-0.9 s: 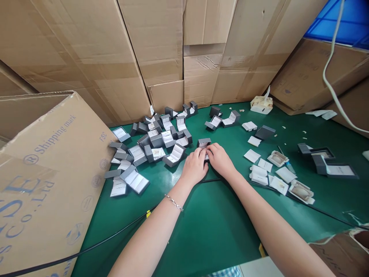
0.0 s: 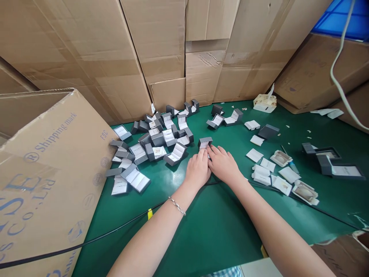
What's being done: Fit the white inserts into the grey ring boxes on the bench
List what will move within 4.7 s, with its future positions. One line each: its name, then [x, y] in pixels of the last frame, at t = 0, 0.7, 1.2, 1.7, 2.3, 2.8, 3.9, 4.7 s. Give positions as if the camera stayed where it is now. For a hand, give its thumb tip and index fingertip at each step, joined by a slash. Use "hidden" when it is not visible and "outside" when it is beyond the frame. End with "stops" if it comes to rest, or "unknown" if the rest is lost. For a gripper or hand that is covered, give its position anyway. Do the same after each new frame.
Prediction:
grey ring box with white lining: [205, 146] [206, 147] [206, 149] [206, 148] [206, 148] [205, 149] [206, 148] [207, 127]
grey hinged ring box: [268, 132] [268, 132] [268, 132] [268, 132] [268, 132] [268, 133] [230, 145] [221, 147]
left hand: [207, 164]/[207, 151] [205, 163]/[208, 153] [201, 161]/[202, 149] [204, 160]/[205, 163] [206, 161]/[205, 163] [205, 164]/[212, 155] [208, 162]/[209, 166] [209, 164]/[210, 154]
right hand: [208, 158]/[207, 147] [209, 162]/[204, 153] [212, 159]/[208, 155] [214, 161]/[208, 163] [214, 159]/[210, 164] [260, 134]/[283, 121] [243, 138]/[241, 136] [223, 148]/[224, 141]

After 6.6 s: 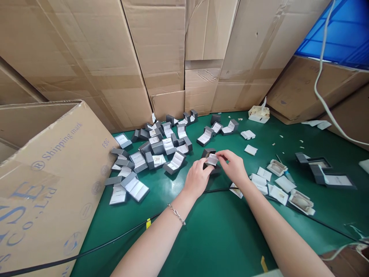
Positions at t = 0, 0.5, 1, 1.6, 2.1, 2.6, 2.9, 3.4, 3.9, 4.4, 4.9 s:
grey hinged ring box: [210, 160] [211, 161] [207, 161] [209, 159] [210, 159] [209, 159] [210, 160] [214, 162] [216, 165] [211, 171] [205, 168]
left hand: [207, 171]/[213, 169] [209, 171]/[210, 170] [211, 176]/[210, 173] [205, 170]/[209, 167] [205, 170]/[209, 167] [212, 175]/[209, 166] [210, 174]/[208, 166] [211, 176]/[211, 170] [214, 178]/[213, 175] [211, 174]/[212, 164] [208, 169]/[208, 164]
right hand: [220, 156]/[215, 156] [219, 159]/[212, 159] [216, 161]/[208, 160] [219, 156]/[213, 156] [217, 159]/[210, 158] [214, 159]/[209, 158] [211, 158]/[215, 157] [210, 160]/[214, 160] [213, 157]/[217, 163] [211, 165]/[207, 165] [206, 165]/[204, 158]

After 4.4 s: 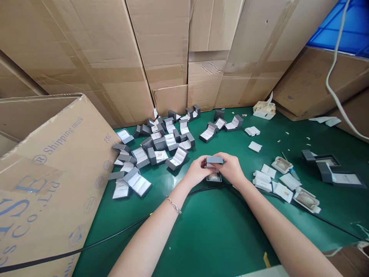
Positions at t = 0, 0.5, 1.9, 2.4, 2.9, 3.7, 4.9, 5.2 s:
grey hinged ring box: [214, 167] [208, 164] [202, 157] [202, 158] [204, 158] [208, 159] stops
thin white folded liner: hidden hidden [201, 157] [202, 158] [205, 158] [207, 158] [207, 158] [209, 161]
white square lid insert: [269, 171] [269, 171] [268, 172] [269, 172] [269, 174] [241, 152] [229, 150] [215, 152]
left hand: [215, 170]/[215, 161] [211, 166]/[211, 161] [203, 157]/[201, 150] [198, 153]/[200, 150] [202, 155]/[202, 150] [207, 159]/[207, 151] stops
right hand: [214, 161]/[210, 161] [210, 162]/[207, 154] [263, 163]/[268, 168] [262, 165]/[265, 163] [261, 170]/[265, 167] [241, 154]/[240, 151] [231, 148]/[231, 149] [219, 153]/[219, 149]

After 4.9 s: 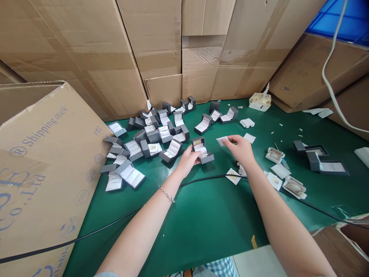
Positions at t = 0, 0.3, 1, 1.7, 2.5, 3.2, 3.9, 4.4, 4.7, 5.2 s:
grey hinged ring box: [202, 151] [203, 152] [205, 154] [209, 159] [205, 156] [204, 153] stops
white square lid insert: [223, 141] [208, 143] [203, 148] [208, 156] [202, 149] [201, 152] hidden hidden hidden hidden
white ring pad insert with flaps: [243, 170] [243, 170] [243, 170] [243, 170] [243, 170] [245, 169] [207, 151] [200, 152] [200, 151] [203, 151]
left hand: [201, 151]/[201, 144] [201, 150]/[204, 145] [203, 155]/[205, 148] [205, 162]/[210, 150] [202, 151]/[202, 150] [203, 155]/[196, 138] [209, 161]/[209, 144] [207, 159]/[205, 149] stops
right hand: [225, 140]/[225, 141] [212, 144]/[213, 141] [209, 147]/[208, 148] [210, 149]/[216, 150] [222, 145]/[226, 146] [234, 163]/[239, 156] [208, 149]/[206, 146] [204, 154]/[204, 149] stops

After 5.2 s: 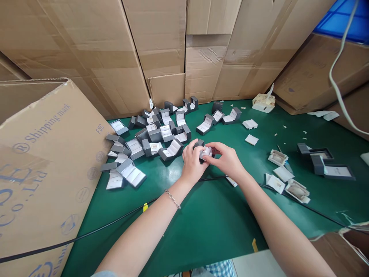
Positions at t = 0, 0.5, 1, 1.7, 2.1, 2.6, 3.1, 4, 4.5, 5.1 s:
left hand: [206, 158]/[204, 151] [212, 163]/[206, 145] [208, 162]/[209, 146] [206, 161]/[209, 146] [207, 162]/[209, 146] [207, 162]/[210, 147] [208, 162]/[210, 147] [209, 162]/[209, 147] [209, 163]/[211, 148] [209, 163]/[212, 148]
right hand: [205, 156]/[205, 148] [210, 153]/[209, 146] [210, 156]/[205, 149] [210, 157]/[206, 154] [210, 158]/[206, 153] [210, 158]/[207, 153] [209, 158]/[209, 154] [209, 158]/[206, 161] [210, 158]/[205, 154] [209, 154]/[210, 152]

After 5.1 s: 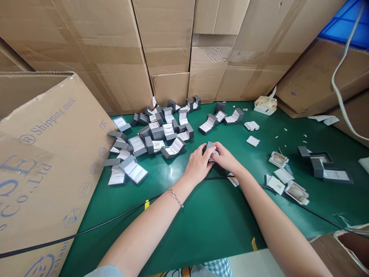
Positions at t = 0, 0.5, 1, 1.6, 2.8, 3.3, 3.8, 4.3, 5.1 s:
white ring pad insert with flaps: [213, 155] [213, 156] [212, 159] [212, 163] [212, 161] [212, 163] [208, 159] [206, 156] hidden
left hand: [211, 162]/[215, 148] [211, 162]/[214, 148] [208, 156]/[208, 143] [206, 158]/[207, 141] [205, 157]/[208, 144] [207, 159]/[210, 147] [213, 168]/[200, 135] [210, 160]/[203, 136] [210, 162]/[212, 145]
right hand: [211, 154]/[212, 152] [210, 153]/[212, 152] [211, 151]/[211, 151] [210, 156]/[219, 161] [211, 159]/[212, 159] [212, 160]/[212, 160] [209, 157]/[210, 156] [208, 152]/[209, 157] [207, 155]/[209, 159]

